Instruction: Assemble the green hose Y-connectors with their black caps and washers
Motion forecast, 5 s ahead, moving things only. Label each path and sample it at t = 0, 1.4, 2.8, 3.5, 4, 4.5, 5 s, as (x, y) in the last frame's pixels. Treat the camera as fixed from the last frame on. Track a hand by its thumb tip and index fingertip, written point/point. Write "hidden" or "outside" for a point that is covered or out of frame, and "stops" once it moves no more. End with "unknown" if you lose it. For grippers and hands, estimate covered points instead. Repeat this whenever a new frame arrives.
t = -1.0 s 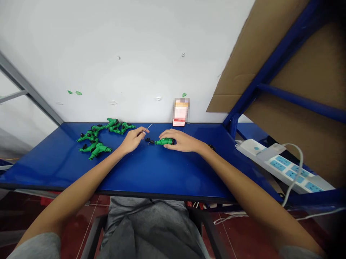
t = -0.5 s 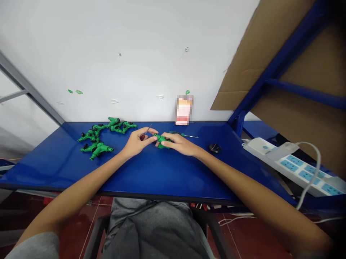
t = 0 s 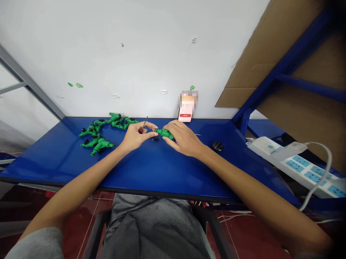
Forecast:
green Y-connector body: (164, 134) (167, 129) (165, 131) (165, 134) (164, 133) (172, 127) (171, 129)
small red-handled screwdriver: (143, 126) (146, 124) (142, 124) (143, 123) (143, 124) (149, 131) (150, 126)
left hand: (159, 134)/(156, 130) (151, 126)/(150, 128) (157, 133)/(154, 131) (157, 133)/(155, 130) (155, 131)/(153, 130) (149, 135)/(152, 136) (147, 129)/(152, 132)
right hand: (164, 137)/(163, 134) (165, 133)/(164, 130) (165, 135)/(163, 132) (171, 136)/(163, 134) (164, 137)/(163, 133) (169, 127)/(170, 126) (166, 130)/(173, 127)

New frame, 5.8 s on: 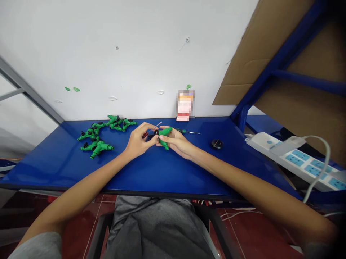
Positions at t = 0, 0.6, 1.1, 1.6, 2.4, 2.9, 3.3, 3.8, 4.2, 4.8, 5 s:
green Y-connector body: (164, 136) (164, 132) (166, 130) (166, 130) (171, 127) (165, 136) (165, 140) (163, 143) stops
small red-handled screwdriver: (154, 128) (156, 132) (150, 126) (151, 131) (159, 143) (148, 128) (145, 126) (153, 131) (157, 132) stops
black threaded cap: (156, 133) (154, 135) (157, 132) (155, 133) (160, 151) (155, 132) (154, 130) (159, 133) (164, 125) (162, 127) (162, 129)
white ring washer: hidden hidden hidden hidden (160, 151) (159, 145) (159, 140) (158, 133) (164, 125) (161, 127) (162, 129)
left hand: (156, 135)/(157, 131) (155, 136)/(154, 133) (157, 137)/(156, 127) (158, 140)/(154, 139) (162, 157)/(164, 146) (158, 137)/(157, 130) (156, 135)/(155, 127) (160, 137)/(159, 129) (155, 134)/(154, 141) (156, 135)/(154, 142) (155, 135)/(156, 141)
right hand: (160, 136)/(161, 129) (157, 141)/(165, 129) (159, 137)/(168, 126) (160, 137)/(167, 126) (165, 132)/(170, 124) (165, 140)/(163, 130) (165, 144)/(157, 133) (159, 134)/(153, 133) (165, 126)/(160, 126) (163, 128)/(158, 128) (163, 128)/(159, 130)

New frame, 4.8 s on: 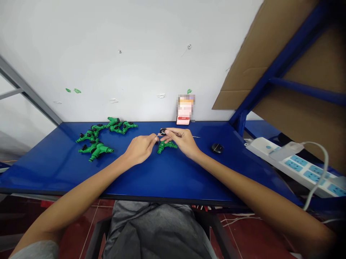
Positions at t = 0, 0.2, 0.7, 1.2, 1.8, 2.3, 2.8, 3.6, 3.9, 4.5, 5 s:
small red-handled screwdriver: (158, 136) (158, 137) (157, 137) (157, 138) (157, 139) (159, 138) (157, 136) (153, 136) (150, 141) (145, 140) (142, 134)
white ring washer: (163, 131) (163, 132) (163, 132) hidden hidden (164, 133) (164, 130) hidden hidden (150, 141) (152, 141)
left hand: (157, 139)/(155, 145) (157, 139)/(157, 144) (157, 139)/(156, 148) (157, 140)/(157, 149) (160, 140)/(158, 150) (162, 139)/(160, 149) (160, 137)/(160, 147) (155, 135)/(153, 146) (154, 140)/(142, 150) (149, 140)/(137, 148) (144, 134)/(135, 140)

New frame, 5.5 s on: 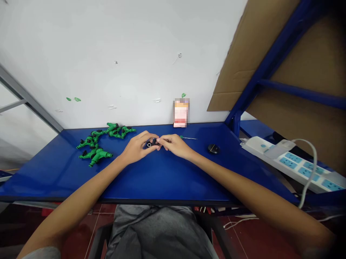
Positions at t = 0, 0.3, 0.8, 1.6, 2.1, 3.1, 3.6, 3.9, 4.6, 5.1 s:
green Y-connector body: (160, 149) (160, 149) (166, 142) (158, 142) (158, 136) (157, 138) (154, 139) (153, 139) (155, 138) (166, 136)
small red-handled screwdriver: (141, 137) (141, 137) (142, 137) (145, 140) (148, 142) (153, 141) (154, 142) (153, 141) (151, 139) (146, 143)
white ring washer: hidden hidden hidden (157, 142) (158, 135) (159, 140) (159, 139) (159, 139) (155, 136) (153, 142)
left hand: (158, 146)/(158, 139) (155, 149)/(155, 143) (145, 141)/(148, 136) (159, 148)/(156, 143) (156, 143)/(156, 143) (151, 142)/(154, 143) (150, 143)/(154, 144) (151, 142)/(155, 145) (152, 138)/(153, 144) (151, 141)/(145, 150)
right hand: (156, 139)/(158, 148) (153, 141)/(155, 152) (165, 149)/(162, 139) (161, 146)/(153, 133) (160, 139)/(161, 135) (159, 146)/(159, 133) (159, 144)/(155, 136) (159, 144)/(154, 137) (157, 142)/(155, 135) (163, 140)/(162, 133)

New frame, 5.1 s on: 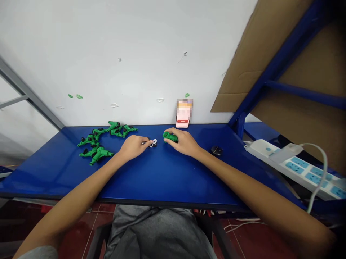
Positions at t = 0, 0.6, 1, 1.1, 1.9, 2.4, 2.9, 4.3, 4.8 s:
green Y-connector body: (170, 137) (170, 137) (168, 138) (169, 139) (169, 139) (170, 135) (171, 132) (167, 135) (162, 138)
small red-handled screwdriver: (148, 142) (152, 138) (154, 144) (148, 146) (147, 142) (146, 142) (150, 146) (148, 141) (142, 137)
left hand: (153, 141)/(146, 149) (152, 142)/(154, 142) (158, 147)/(157, 144) (155, 150)/(154, 147) (149, 145)/(149, 144) (150, 145)/(146, 146) (156, 149)/(156, 150) (158, 145)/(157, 141) (155, 143)/(154, 141)
right hand: (165, 140)/(164, 134) (165, 141)/(165, 135) (165, 142)/(165, 136) (165, 142)/(165, 137) (166, 142)/(165, 137) (167, 136)/(169, 134) (169, 132)/(171, 130) (165, 139)/(164, 133) (162, 142)/(160, 136)

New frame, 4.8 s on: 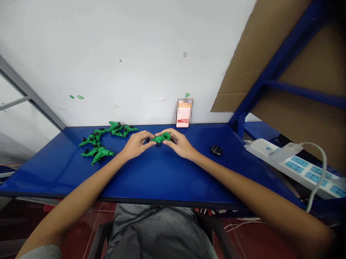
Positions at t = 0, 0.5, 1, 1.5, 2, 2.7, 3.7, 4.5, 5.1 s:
green Y-connector body: (163, 138) (160, 140) (149, 132) (153, 131) stops
small red-handled screwdriver: (143, 137) (138, 133) (134, 129) (141, 132) (142, 132) (139, 129) hidden hidden hidden
green and black screwdriver: hidden hidden hidden (171, 137) (177, 127) (166, 139) (179, 136) (193, 133) (207, 132)
green Y-connector with black cap: (128, 129) (128, 129) (128, 129) (128, 129) (128, 129) (128, 129) (129, 129) (152, 131) (165, 138)
left hand: (156, 142)/(154, 141) (152, 134)/(147, 144) (141, 129)/(140, 136) (145, 135)/(146, 135) (145, 134)/(143, 138) (141, 130)/(140, 134) (128, 132)/(128, 125) (151, 136)/(149, 129) (152, 139)/(154, 136)
right hand: (162, 142)/(160, 135) (162, 133)/(161, 143) (170, 137)/(168, 137) (174, 140)/(173, 134) (175, 130)/(173, 130) (166, 140)/(160, 136) (181, 139)/(178, 135) (179, 129)/(179, 129) (165, 133)/(168, 135)

